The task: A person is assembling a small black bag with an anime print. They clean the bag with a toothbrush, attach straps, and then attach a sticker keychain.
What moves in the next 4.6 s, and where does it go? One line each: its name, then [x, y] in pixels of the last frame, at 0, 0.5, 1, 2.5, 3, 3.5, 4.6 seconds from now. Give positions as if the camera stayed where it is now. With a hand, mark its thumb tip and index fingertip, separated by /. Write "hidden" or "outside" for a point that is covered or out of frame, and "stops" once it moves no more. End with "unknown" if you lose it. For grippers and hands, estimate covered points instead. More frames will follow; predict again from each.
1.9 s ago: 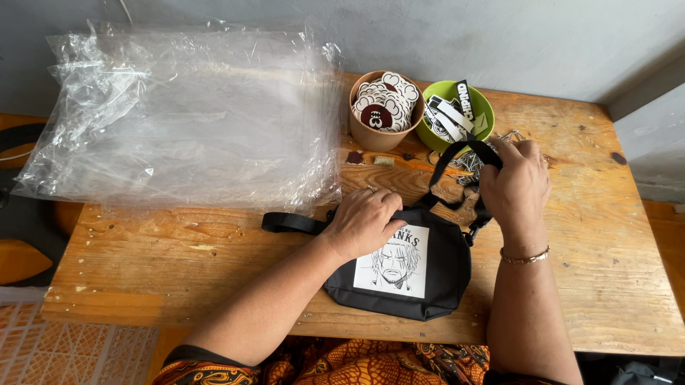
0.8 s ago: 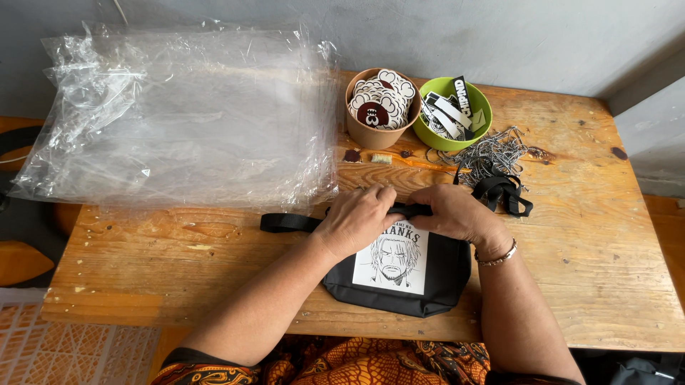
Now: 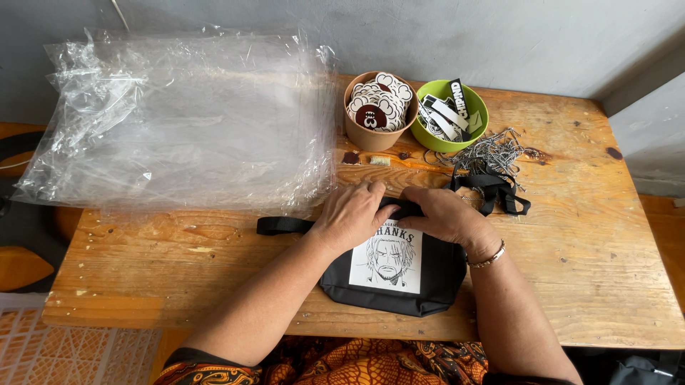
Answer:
black shoulder strap: [492, 191] [492, 190] [495, 191] [471, 197] [500, 182] [479, 205] [412, 174]
left hand: [395, 205]/[381, 194] [392, 203]/[383, 195] [395, 221]/[400, 192] [395, 217]/[394, 208] [394, 219]/[393, 210] [391, 216]/[394, 211] [399, 219]/[403, 223]
right hand: [397, 223]/[400, 207] [402, 226]/[408, 209] [407, 219]/[400, 197] [476, 208]/[477, 188] [454, 204]/[449, 197] [491, 217]/[499, 217] [411, 178]/[403, 155]

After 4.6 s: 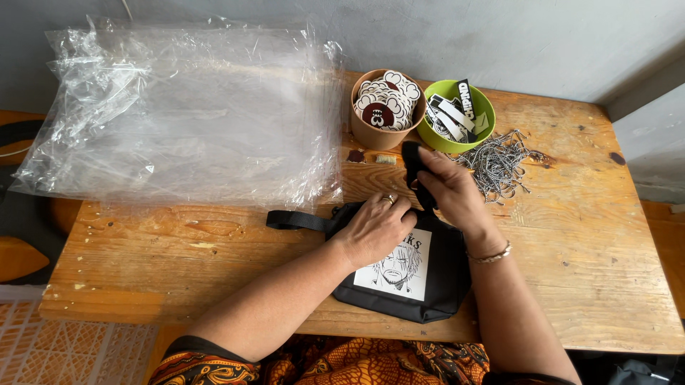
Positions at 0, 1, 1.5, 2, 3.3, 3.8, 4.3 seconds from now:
black shoulder strap: [417, 174] [412, 205] [472, 205] [481, 210] [456, 196] [453, 196] [416, 181]
left hand: [404, 220]/[407, 224] [411, 219]/[401, 207] [409, 210]/[399, 203] [411, 208]/[397, 202] [415, 226]/[391, 203] [415, 232]/[393, 210] [418, 232]/[399, 212]
right hand: [417, 179]/[410, 155] [417, 212]/[396, 197] [410, 227]/[390, 175] [399, 225]/[398, 192] [473, 210]/[490, 213] [479, 200]/[479, 195] [413, 187]/[419, 192]

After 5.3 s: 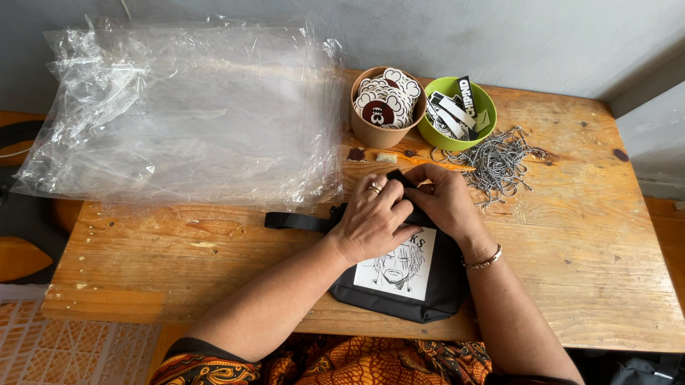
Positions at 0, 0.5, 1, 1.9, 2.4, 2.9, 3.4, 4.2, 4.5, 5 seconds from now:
left hand: [419, 229]/[400, 216] [415, 225]/[400, 208] [408, 208]/[402, 195] [395, 191]/[394, 176] [396, 193]/[398, 186] [396, 188]/[392, 185] [389, 187]/[380, 181] [388, 186]/[380, 181] [390, 186]/[380, 179] [394, 193]/[385, 189]
right hand: [404, 192]/[402, 178] [403, 209]/[388, 212] [396, 226]/[394, 209] [386, 234]/[403, 234] [388, 235]/[387, 224] [394, 225]/[402, 205] [423, 232]/[431, 214] [425, 229]/[432, 218] [419, 223]/[425, 219] [409, 225]/[414, 207]

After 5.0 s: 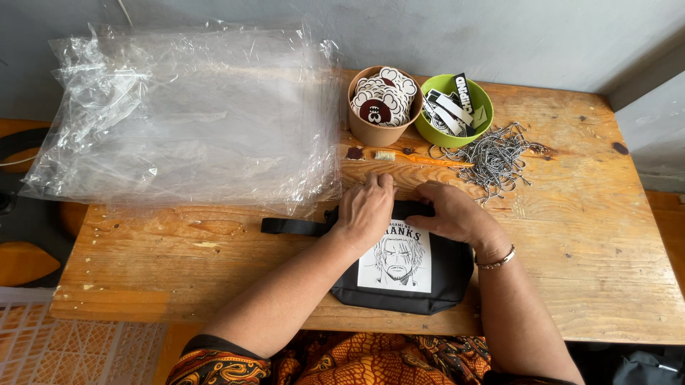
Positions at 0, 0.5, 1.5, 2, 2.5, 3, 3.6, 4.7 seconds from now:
black bag with anime print: [400, 257] [405, 233] [405, 230] [411, 228] stops
left hand: [393, 191]/[384, 187] [414, 209]/[409, 187] [416, 229]/[410, 188] [414, 229]/[406, 191] [413, 228]/[405, 191] [413, 228]/[404, 191] [414, 237]/[406, 190] [415, 230]/[408, 191]
right hand: [408, 222]/[413, 204] [420, 202]/[425, 184] [390, 250]/[429, 205] [411, 245]/[446, 207] [410, 238]/[437, 198] [416, 236]/[458, 197] [372, 233]/[392, 181] [377, 261]/[408, 204]

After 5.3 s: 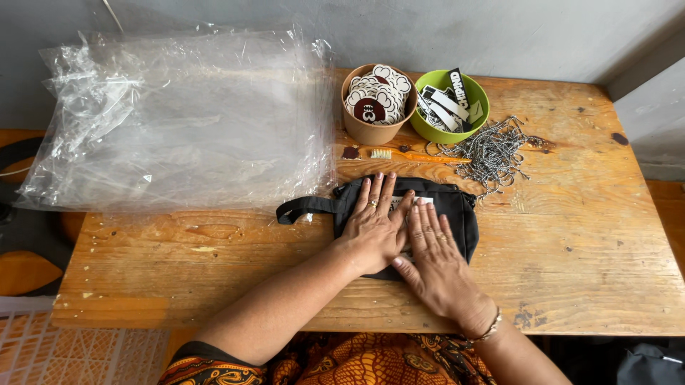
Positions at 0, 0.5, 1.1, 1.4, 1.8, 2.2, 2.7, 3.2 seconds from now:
left hand: [412, 227]/[415, 189] [408, 237]/[408, 197] [425, 257]/[409, 213] [405, 260]/[372, 205] [431, 231]/[400, 195] [394, 224]/[363, 189] [413, 228]/[404, 193] [414, 232]/[405, 193]
right hand: [395, 260]/[414, 208] [395, 260]/[423, 216] [403, 258]/[417, 211] [394, 251]/[418, 207] [401, 255]/[420, 210] [393, 251]/[421, 209] [415, 245]/[423, 205] [456, 222]/[483, 201]

